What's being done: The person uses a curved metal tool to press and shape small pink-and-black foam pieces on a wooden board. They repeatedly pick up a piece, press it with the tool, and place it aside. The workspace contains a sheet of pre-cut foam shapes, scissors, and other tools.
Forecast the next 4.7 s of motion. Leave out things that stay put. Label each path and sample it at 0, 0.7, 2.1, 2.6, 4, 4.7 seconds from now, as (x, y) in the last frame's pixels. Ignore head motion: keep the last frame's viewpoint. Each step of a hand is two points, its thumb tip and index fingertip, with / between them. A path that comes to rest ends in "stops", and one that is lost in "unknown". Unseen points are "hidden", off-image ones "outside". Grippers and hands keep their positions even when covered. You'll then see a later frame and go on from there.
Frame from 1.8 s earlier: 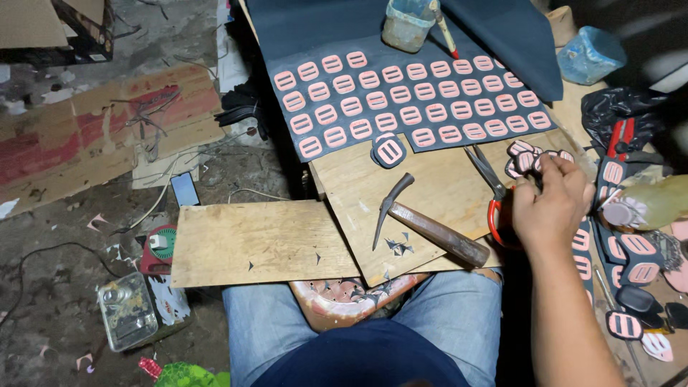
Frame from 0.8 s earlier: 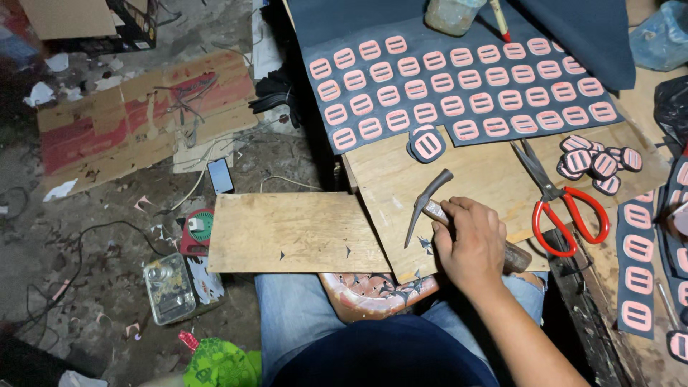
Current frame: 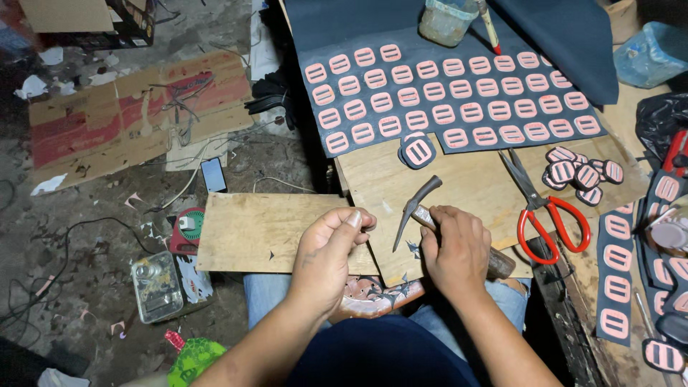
curved metal hammer with wooden handle: (432, 220) (420, 208) (420, 208) (438, 224) (348, 142) (345, 136)
pink-and-black foam buckle piece: (417, 152) (420, 148) (385, 248) (349, 205) (347, 186) (349, 185)
left hand: (356, 221)/(367, 224) (333, 247)/(321, 226) (384, 254)/(379, 221) (349, 203)/(349, 197) (344, 175)/(338, 172) (343, 175)/(341, 175)
right hand: (425, 232)/(433, 210) (409, 166)/(431, 139) (397, 251)/(391, 243) (443, 255)/(452, 209) (357, 172)/(370, 154) (355, 166)/(365, 148)

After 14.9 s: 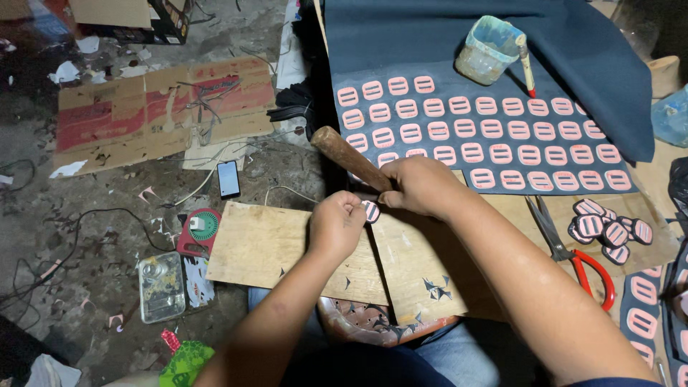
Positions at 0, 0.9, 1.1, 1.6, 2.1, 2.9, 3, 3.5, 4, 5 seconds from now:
curved metal hammer with wooden handle: (361, 168) (357, 170) (370, 175) (490, 311) (397, 354) (357, 300) (353, 307) (373, 295) (367, 303) (366, 302)
pink-and-black foam buckle piece: (370, 212) (371, 208) (373, 211) (339, 286) (330, 309) (324, 303) (323, 305) (325, 298) stops
left hand: (361, 208)/(360, 208) (364, 206)/(355, 203) (363, 205)/(350, 197) (330, 282)/(332, 276) (325, 322)/(328, 310) (323, 318)/(323, 311) (324, 319)/(323, 310) (331, 317)/(317, 306) (327, 316)/(322, 301) (334, 317)/(319, 300)
right hand: (385, 203)/(385, 187) (385, 202)/(384, 186) (401, 206)/(395, 189) (446, 279)/(435, 268) (406, 369)/(391, 311) (345, 316)/(350, 285) (350, 320)/(351, 294) (365, 315)/(368, 286) (359, 321)/(370, 283) (363, 318)/(371, 281)

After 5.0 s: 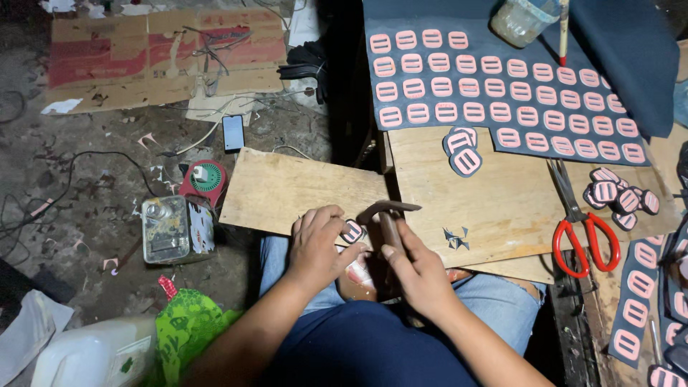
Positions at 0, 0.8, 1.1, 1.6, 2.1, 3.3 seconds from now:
curved metal hammer with wooden handle: (391, 238) (381, 247) (397, 243) (396, 238) (456, 241) (517, 232)
pink-and-black foam buckle piece: (351, 231) (346, 237) (350, 234) (356, 230) (357, 210) (431, 204)
left hand: (360, 248)/(347, 231) (358, 244)/(347, 225) (345, 249)/(353, 233) (360, 242)/(352, 233) (361, 213)/(356, 202) (432, 209)/(439, 206)
right hand: (389, 251)/(396, 219) (380, 259)/(378, 227) (393, 255)/(392, 225) (388, 254)/(391, 224) (448, 251)/(446, 235) (504, 237)/(510, 218)

